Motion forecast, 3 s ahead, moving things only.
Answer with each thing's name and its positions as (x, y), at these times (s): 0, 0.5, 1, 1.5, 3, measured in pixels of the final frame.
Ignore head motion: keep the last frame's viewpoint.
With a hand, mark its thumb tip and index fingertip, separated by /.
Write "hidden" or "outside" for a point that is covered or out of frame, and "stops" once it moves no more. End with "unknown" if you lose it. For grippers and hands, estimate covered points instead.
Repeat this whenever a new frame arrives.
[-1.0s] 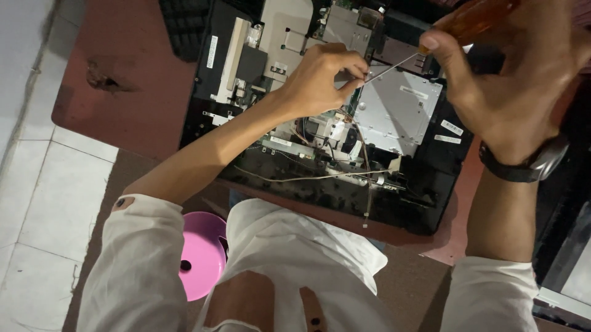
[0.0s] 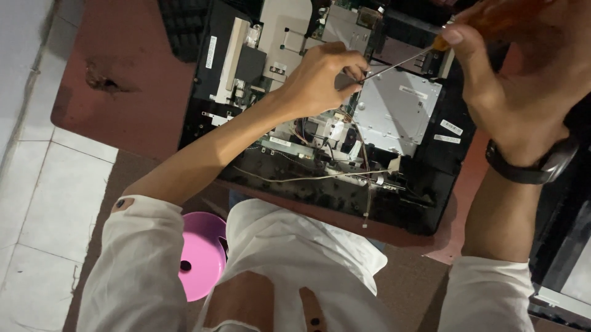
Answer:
orange-handled screwdriver: (452, 33) (453, 35) (448, 33) (432, 34) (429, 37)
right hand: (448, 28)/outside (454, 22)/(489, 12) (452, 27)/(481, 17) (426, 34)/outside (420, 37)/(448, 8)

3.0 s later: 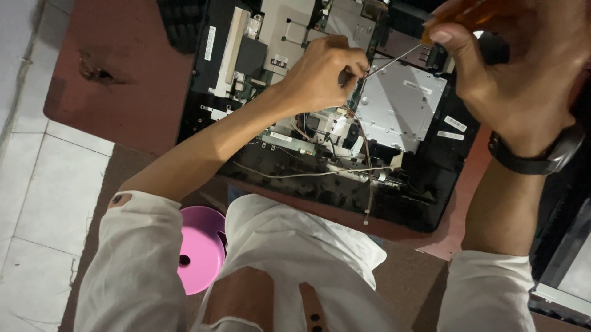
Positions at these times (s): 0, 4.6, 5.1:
left hand: (352, 77)/(365, 69) (457, 69)/outside (423, 68)/outside

